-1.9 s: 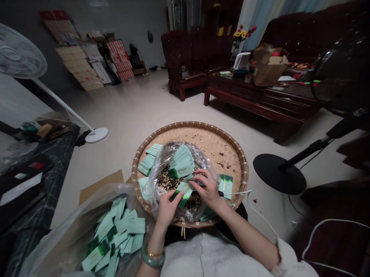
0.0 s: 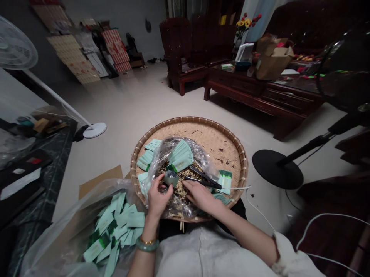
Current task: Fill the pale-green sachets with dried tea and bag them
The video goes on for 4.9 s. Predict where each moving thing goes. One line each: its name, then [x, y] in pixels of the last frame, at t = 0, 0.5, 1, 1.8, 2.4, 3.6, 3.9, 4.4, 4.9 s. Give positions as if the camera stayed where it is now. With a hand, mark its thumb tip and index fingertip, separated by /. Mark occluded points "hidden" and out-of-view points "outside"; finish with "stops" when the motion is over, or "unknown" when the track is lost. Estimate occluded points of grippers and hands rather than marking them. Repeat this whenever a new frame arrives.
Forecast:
left hand: [170, 185]/[165, 174] [170, 185]/[166, 174] [170, 185]/[165, 174] [173, 186]/[170, 173] [175, 184]/[171, 172] [176, 185]/[172, 172] stops
right hand: [189, 194]/[181, 184] [186, 198]/[177, 191] [186, 191]/[180, 189] [179, 180]/[171, 175] [181, 174]/[174, 170] [185, 171]/[185, 169] [179, 172]/[178, 172] [179, 179]/[175, 179] [176, 174]/[170, 172]

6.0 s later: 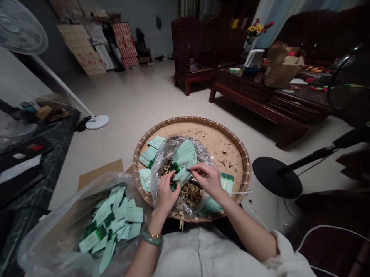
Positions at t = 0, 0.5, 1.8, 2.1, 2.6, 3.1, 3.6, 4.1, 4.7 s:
pale-green sachet: [181, 178] [182, 181] [181, 179] [183, 179] [183, 178] [186, 174] [186, 178] [188, 180] [189, 187]
left hand: [177, 183]/[176, 171] [172, 181]/[173, 172] [174, 181]/[173, 174] [175, 182]/[175, 175] [176, 182]/[174, 174] [182, 185]/[178, 174] [186, 186]/[182, 183] [187, 188]/[183, 183] [186, 181]/[185, 182]
right hand: [194, 170]/[190, 171] [192, 175]/[189, 172] [190, 174]/[188, 167] [190, 172]/[187, 172] [188, 177]/[189, 176] [196, 169]/[198, 175] [193, 178]/[192, 178] [195, 181]/[201, 187] [193, 178]/[191, 169]

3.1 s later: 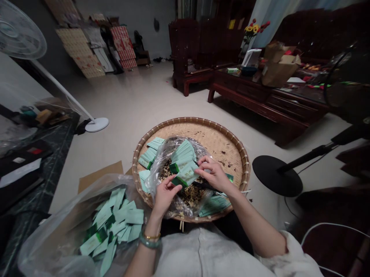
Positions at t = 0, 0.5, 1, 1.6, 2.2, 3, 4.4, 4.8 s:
pale-green sachet: [186, 175] [185, 179] [187, 181] [188, 188] [186, 187] [185, 192] [179, 189] [183, 189]
left hand: [181, 186]/[177, 176] [185, 187]/[182, 184] [187, 189]/[183, 184] [185, 182]/[184, 183] [194, 194]/[192, 186] [186, 191]/[186, 198] [188, 190]/[186, 188] [192, 194]/[190, 192]
right hand: [195, 170]/[197, 176] [192, 179]/[191, 178] [194, 181]/[200, 188] [192, 178]/[190, 170] [191, 180]/[187, 175] [191, 185]/[191, 189] [202, 186]/[199, 171] [200, 187]/[195, 174]

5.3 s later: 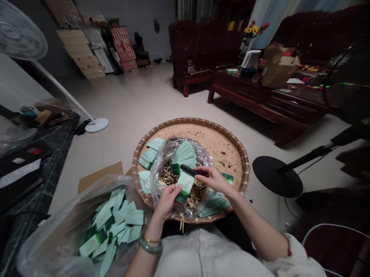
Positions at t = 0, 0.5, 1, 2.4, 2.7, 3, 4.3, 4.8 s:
pale-green sachet: [184, 186] [182, 184] [183, 184] [190, 188] [120, 187] hidden hidden hidden
pale-green sachet: hidden hidden hidden hidden hidden [182, 168] [186, 182] [183, 181]
black handheld heat sealer: [195, 175] [198, 176] [194, 172] hidden [196, 187] stops
left hand: [185, 186]/[187, 188] [179, 181]/[182, 183] [180, 182]/[183, 183] [179, 186]/[184, 188] [142, 201]/[151, 175] [173, 182]/[174, 176] [178, 183]/[179, 182] [178, 181]/[177, 180]
right hand: [195, 177]/[190, 172] [195, 176]/[191, 172] [194, 177]/[192, 172] [197, 168]/[195, 176] [191, 170]/[191, 162] [193, 169]/[191, 164] [197, 174]/[193, 174] [194, 177]/[192, 179]

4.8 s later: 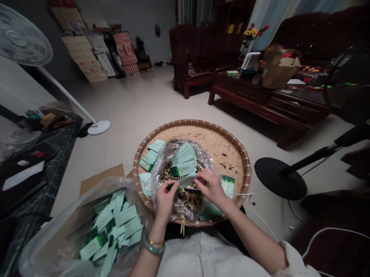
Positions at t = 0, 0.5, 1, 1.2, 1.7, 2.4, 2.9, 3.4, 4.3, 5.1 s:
pale-green sachet: [183, 183] [185, 185] [185, 184] [184, 184] [179, 183] [169, 180] [169, 180] [170, 181] [170, 181] [175, 181]
left hand: [178, 183]/[177, 182] [175, 181]/[178, 175] [182, 191]/[184, 175] [181, 191]/[183, 176] [178, 188]/[177, 177] [172, 184]/[165, 174] [172, 185]/[166, 175] [172, 185]/[166, 175] [172, 185]/[167, 175] [174, 187]/[173, 175]
right hand: [193, 179]/[192, 181] [192, 181]/[183, 185] [187, 183]/[181, 187] [186, 184]/[182, 186] [193, 178]/[187, 178] [185, 201]/[174, 186] [186, 196]/[179, 191] [184, 187]/[181, 182] [184, 198]/[176, 193] [193, 177]/[188, 174]

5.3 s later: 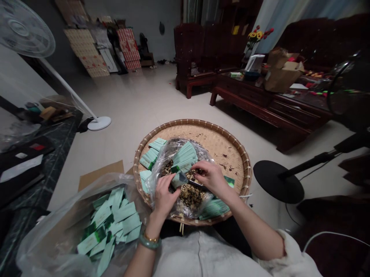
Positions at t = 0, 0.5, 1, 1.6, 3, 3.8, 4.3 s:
pale-green sachet: [179, 180] [179, 181] [177, 180] [170, 177] [176, 180] stops
left hand: [177, 186]/[177, 174] [178, 185]/[178, 174] [177, 185]/[175, 174] [172, 183]/[167, 172] [176, 185]/[174, 173] stops
right hand: [195, 173]/[190, 171] [188, 180]/[181, 176] [192, 176]/[185, 172] [183, 195]/[176, 188] [188, 175]/[182, 168] [186, 178]/[183, 176] [187, 174]/[179, 170]

